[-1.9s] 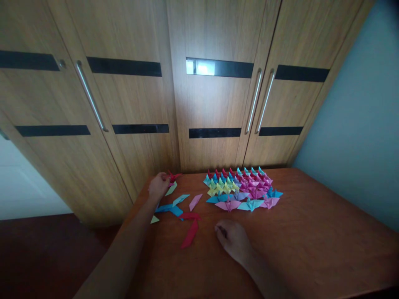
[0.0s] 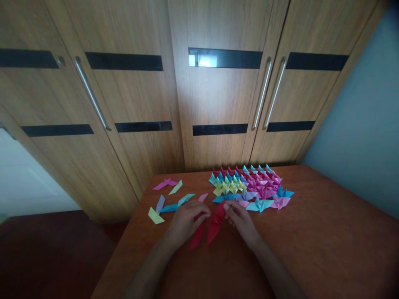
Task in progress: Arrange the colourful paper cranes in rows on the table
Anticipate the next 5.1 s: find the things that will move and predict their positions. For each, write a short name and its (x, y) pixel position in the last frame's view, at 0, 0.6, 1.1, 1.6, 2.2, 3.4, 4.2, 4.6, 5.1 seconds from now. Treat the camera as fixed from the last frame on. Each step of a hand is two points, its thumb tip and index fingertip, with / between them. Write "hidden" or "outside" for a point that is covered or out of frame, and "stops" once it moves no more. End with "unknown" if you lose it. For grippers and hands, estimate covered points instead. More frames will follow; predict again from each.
red paper crane with spread wings: (217, 220) (226, 234) (228, 215) (219, 211) (217, 214) (213, 200) (270, 197) (303, 205) (297, 201)
left hand: (208, 215)/(212, 217) (219, 229)/(222, 224) (214, 212)/(214, 210) (214, 216)/(215, 219) (213, 218)/(214, 222) (208, 205)/(207, 213) (216, 215)/(216, 224) stops
right hand: (224, 206)/(222, 213) (220, 215)/(221, 223) (231, 203)/(233, 209) (223, 212)/(222, 209) (221, 215)/(219, 223) (230, 204)/(230, 210) (278, 205)/(278, 205) (310, 210)/(312, 210) (301, 205)/(303, 207)

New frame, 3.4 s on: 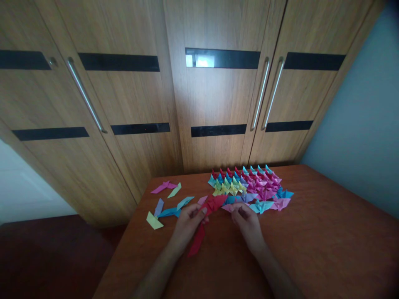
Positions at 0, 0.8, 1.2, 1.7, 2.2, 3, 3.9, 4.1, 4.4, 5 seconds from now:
red paper crane with spread wings: (213, 204) (271, 199) (304, 205) (298, 202) (297, 201) (301, 202) stops
flat red paper crane: (197, 242) (197, 242) (197, 242) (197, 242) (197, 242) (197, 242) (203, 236) (205, 237) (207, 238) (218, 242)
left hand: (208, 209)/(207, 217) (216, 219)/(216, 228) (218, 220)/(218, 230) (216, 219)/(217, 228) (215, 219)/(216, 228) (198, 209)/(200, 213) (199, 241)/(204, 234) (199, 243)/(207, 233) (202, 244)/(209, 237) (217, 250)/(214, 246)
right hand: (231, 208)/(230, 213) (279, 207)/(279, 207) (310, 210)/(312, 210) (302, 206)/(303, 207) (299, 205)/(301, 204) (243, 214)/(242, 218) (227, 228)/(228, 235) (227, 228)/(228, 235) (226, 230)/(225, 236) (217, 246)/(218, 246)

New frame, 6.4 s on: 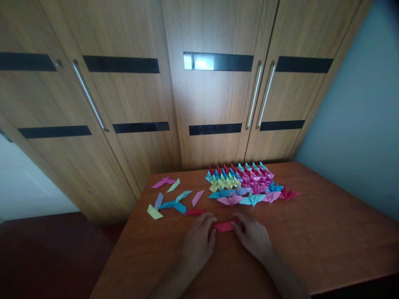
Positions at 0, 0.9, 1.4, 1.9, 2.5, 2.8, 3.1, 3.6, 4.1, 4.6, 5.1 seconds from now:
flat red paper crane: (224, 226) (235, 210) stops
flat red paper crane: (195, 212) (195, 212) (195, 212) (201, 213) (204, 223) (203, 222) (202, 220) (225, 231) (226, 234) (233, 229) (258, 214)
left hand: (213, 230)/(219, 222) (250, 245)/(247, 225) (249, 247)/(246, 226) (198, 218)/(203, 209) (201, 229)/(205, 224) (197, 225)/(204, 221) (200, 225)/(205, 219) (225, 239)/(221, 235) (221, 232)/(221, 233) (225, 227)/(225, 228) (250, 213)/(255, 215)
right hand: (235, 221)/(233, 215) (249, 223)/(243, 221) (249, 223)/(242, 222) (248, 224)/(243, 222) (248, 224)/(243, 222) (248, 224)/(243, 222) (248, 224)/(243, 223) (230, 227)/(227, 236) (231, 228)/(228, 233) (246, 223)/(243, 226) (276, 223)/(274, 225)

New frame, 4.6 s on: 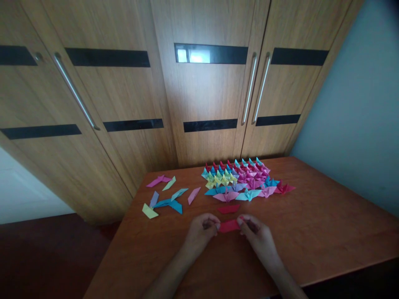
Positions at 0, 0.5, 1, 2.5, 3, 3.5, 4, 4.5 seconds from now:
flat red paper crane: (229, 226) (254, 210) (257, 213) (252, 205) stops
flat blue paper crane: (162, 203) (162, 203) (162, 203) (162, 203) (167, 202) (169, 206) (176, 196) (220, 222)
left hand: (220, 224)/(220, 225) (246, 209)/(250, 210) (248, 214)/(251, 212) (248, 232)/(250, 217) (165, 207)/(172, 198) (164, 210)/(172, 203) (175, 202)/(176, 198) (219, 228)/(219, 230)
right hand: (242, 220)/(239, 223) (271, 218)/(269, 220) (270, 218)/(267, 219) (270, 219)/(267, 220) (225, 228)/(223, 233) (221, 228)/(218, 233) (220, 228)/(218, 233) (220, 225)/(220, 228)

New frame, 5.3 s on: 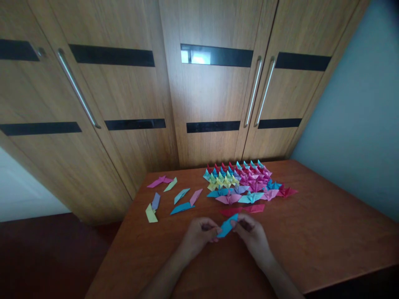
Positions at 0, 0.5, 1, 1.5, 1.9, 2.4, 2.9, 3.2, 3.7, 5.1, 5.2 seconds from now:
flat blue paper crane: (228, 227) (279, 210) (276, 207) stops
flat blue paper crane: (181, 208) (181, 208) (181, 208) (181, 208) (181, 208) (187, 206) (190, 210) (191, 208) (207, 213) (303, 205) (301, 205)
left hand: (223, 230)/(220, 233) (218, 225)/(216, 230) (219, 226)/(217, 232) (218, 227)/(216, 231) (195, 212)/(198, 211) (182, 213)/(187, 206) (183, 214)/(189, 212) (184, 213)/(191, 211) (199, 214)/(200, 211) (205, 220)/(206, 222) (205, 220)/(206, 222)
right hand: (234, 221)/(232, 224) (286, 207)/(289, 204) (284, 204)/(287, 205) (285, 202)/(288, 204) (248, 211)/(245, 213) (232, 226)/(229, 230) (233, 228)/(228, 232) (233, 228)/(228, 231) (226, 221)/(223, 224) (306, 206)/(310, 208) (305, 207)/(310, 207)

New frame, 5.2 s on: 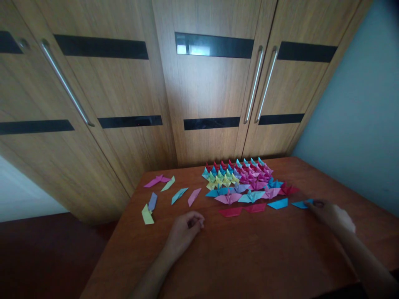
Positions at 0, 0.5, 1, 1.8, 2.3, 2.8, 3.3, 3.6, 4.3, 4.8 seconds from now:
flat yellow paper crane: (147, 215) (147, 215) (147, 215) (148, 216) (152, 214) (151, 216) (155, 211) (184, 211) (221, 228) (224, 227)
left hand: (203, 221)/(204, 223) (202, 223)/(205, 225) (195, 218)/(199, 218) (153, 224)/(152, 214) (152, 222)/(154, 213) (147, 224)/(153, 212) (150, 217)/(151, 210) (180, 212)/(178, 210) (218, 229)/(215, 229) (213, 229)/(214, 229)
right hand: (307, 205)/(312, 206) (304, 201)/(312, 201) (254, 204)/(252, 204) (226, 228)/(222, 233) (226, 228)/(222, 233) (226, 228)/(222, 233) (226, 229)/(222, 234) (225, 227)/(222, 233) (223, 226)/(221, 227) (230, 222)/(230, 218)

